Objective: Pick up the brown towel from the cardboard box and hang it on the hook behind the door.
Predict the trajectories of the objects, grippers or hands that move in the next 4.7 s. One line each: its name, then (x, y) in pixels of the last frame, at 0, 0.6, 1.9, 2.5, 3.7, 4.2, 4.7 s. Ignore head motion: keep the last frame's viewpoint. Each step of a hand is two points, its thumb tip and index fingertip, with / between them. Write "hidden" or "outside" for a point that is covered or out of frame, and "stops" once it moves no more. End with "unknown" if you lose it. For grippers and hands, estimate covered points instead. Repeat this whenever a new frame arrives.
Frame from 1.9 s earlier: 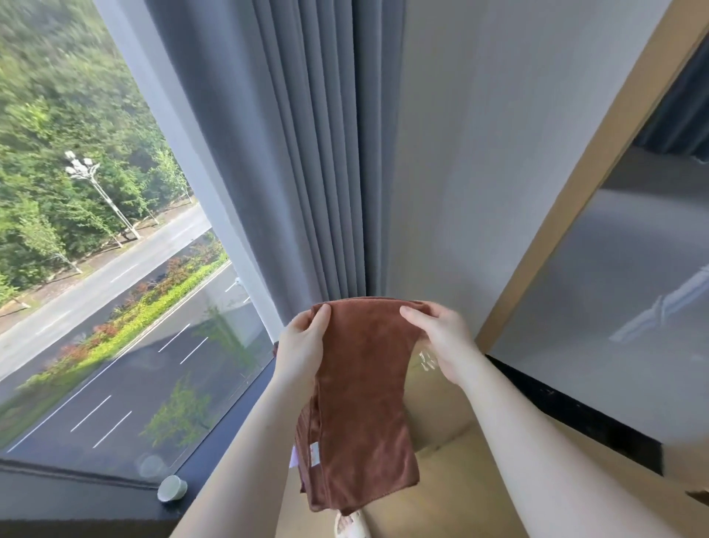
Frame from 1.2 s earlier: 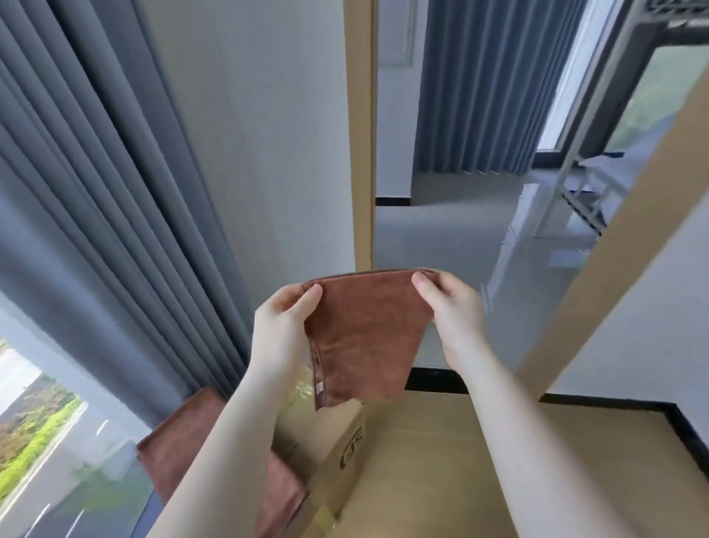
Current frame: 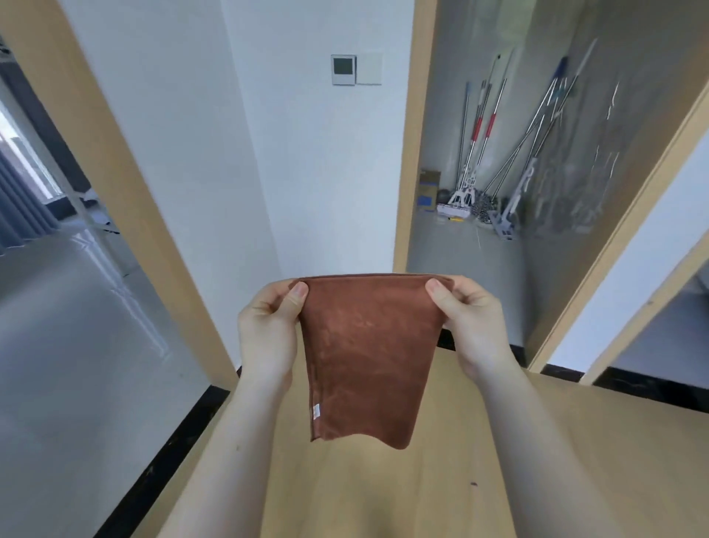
brown towel: (367, 357) (550, 321) outside outside outside outside outside
left hand: (299, 289)/(307, 286) (490, 255)/(503, 254) outside outside outside outside outside
right hand: (430, 285)/(424, 283) (620, 267)/(616, 263) outside outside outside outside outside

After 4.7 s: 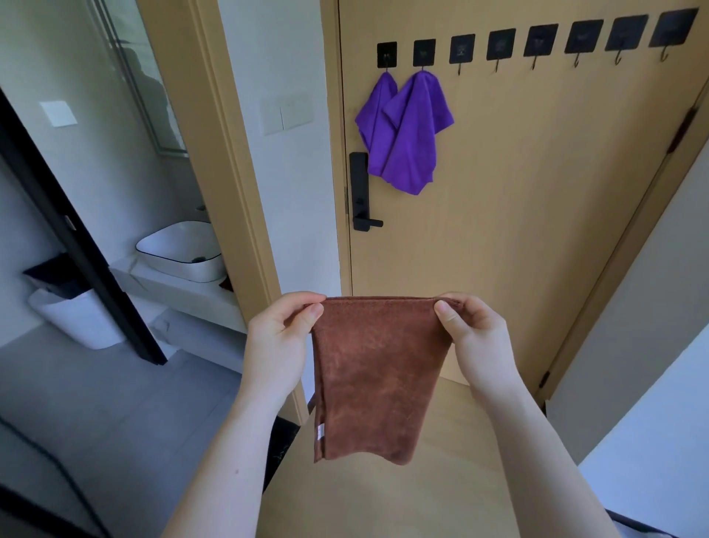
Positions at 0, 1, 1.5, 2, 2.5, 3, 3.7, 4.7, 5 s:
brown towel: (377, 375) (416, 273) (398, 224) (398, 210) (414, 189) (445, 159) (449, 125) (450, 89) (454, 93)
left hand: (315, 306)/(326, 298) (372, 222)/(378, 213) (365, 186)/(371, 177) (366, 172)/(373, 164) (377, 157)/(387, 151) (426, 140)/(430, 140) (463, 105)/(459, 106) (454, 54)/(455, 58) (455, 54)/(456, 56)
right hand: (442, 305)/(435, 303) (458, 221)/(453, 223) (438, 188)/(434, 188) (433, 169)/(429, 170) (434, 148)/(431, 149) (452, 128)/(448, 121) (462, 103)/(459, 106) (468, 55)/(465, 52) (471, 55)/(468, 50)

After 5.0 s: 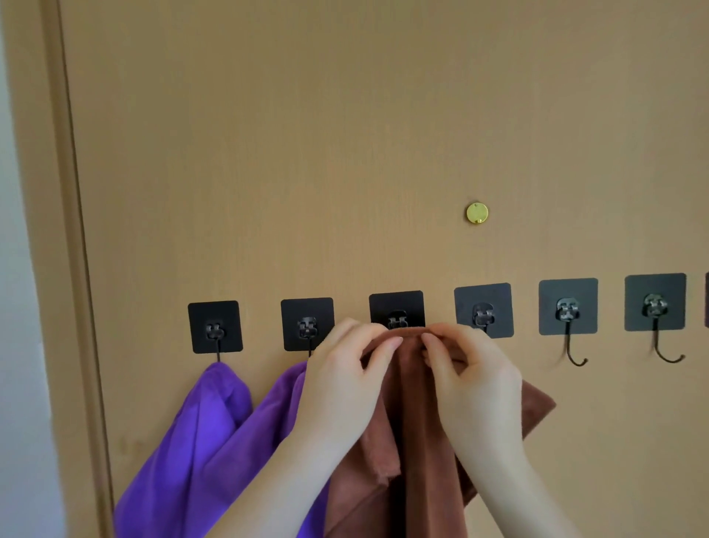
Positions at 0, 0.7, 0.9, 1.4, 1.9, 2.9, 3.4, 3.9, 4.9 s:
brown towel: (415, 444) (414, 446) (411, 449) (405, 465) (405, 484) (409, 515) (408, 518) (403, 486) (402, 482)
left hand: (391, 337)/(394, 338) (392, 352)/(391, 355) (394, 360)/(405, 358) (405, 379)/(416, 359) (421, 394)/(419, 364) (411, 375)/(407, 369) (410, 379)/(413, 365) stops
right hand: (431, 339)/(424, 331) (421, 360)/(434, 345) (426, 367)/(426, 360) (424, 385)/(409, 390) (427, 412)/(402, 397) (385, 437)/(359, 427) (395, 479)/(368, 465) outside/(372, 513) outside

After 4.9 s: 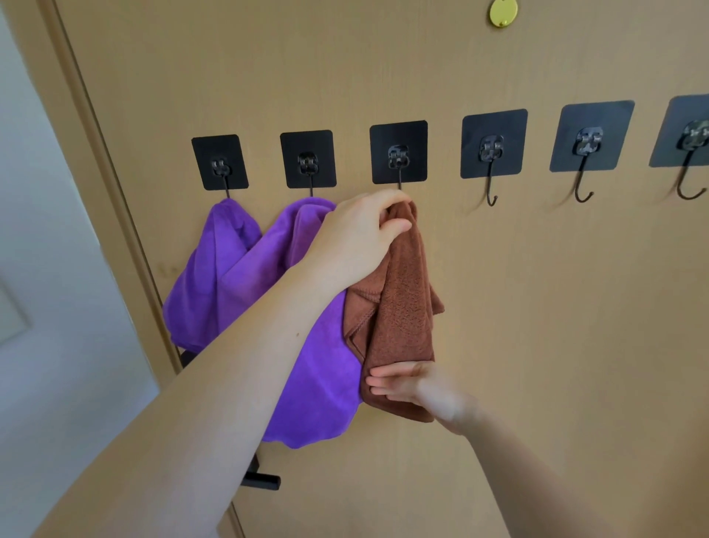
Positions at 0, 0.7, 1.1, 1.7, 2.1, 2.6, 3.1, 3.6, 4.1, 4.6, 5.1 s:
left hand: (406, 217)/(412, 199) (396, 215)/(396, 191) (352, 268)/(348, 249) (140, 441)/(160, 441) outside unknown
right hand: (388, 387)/(374, 377) (374, 415)/(363, 403) (334, 407)/(321, 394) (222, 452)/(203, 451) outside outside unknown

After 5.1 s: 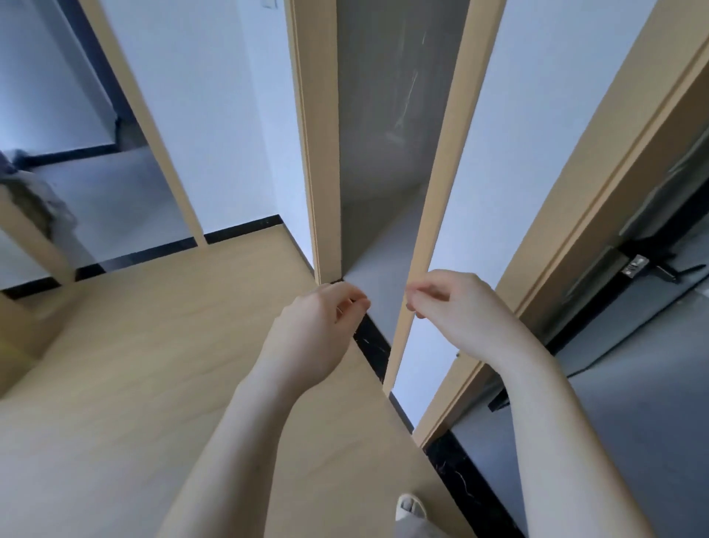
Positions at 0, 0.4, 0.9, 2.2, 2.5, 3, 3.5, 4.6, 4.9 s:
left hand: (361, 296)/(367, 300) (276, 259)/(283, 264) (239, 210)/(243, 216) (41, 200)/(50, 207) outside/(7, 207) outside outside outside outside
right hand: (415, 290)/(403, 297) (312, 244)/(307, 251) (261, 195)/(259, 202) (76, 189)/(75, 194) (38, 189)/(38, 194) (2, 166)/(4, 173) outside outside outside

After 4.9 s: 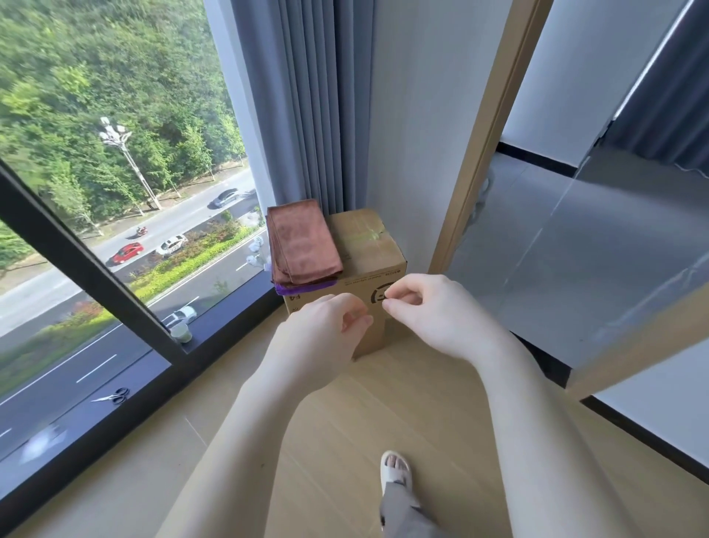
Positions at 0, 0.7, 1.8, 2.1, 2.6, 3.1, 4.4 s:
left hand: (368, 313)/(368, 310) (368, 215)/(367, 218) (285, 184)/(288, 188) (281, 184)/(284, 190) (284, 183)/(292, 185) (275, 203)/(276, 206) (276, 191)/(279, 192)
right hand: (386, 295)/(383, 293) (378, 204)/(374, 204) (292, 175)/(295, 177) (294, 178)/(297, 181) (296, 177)/(296, 179) (305, 189)/(305, 187) (303, 185)/(305, 186)

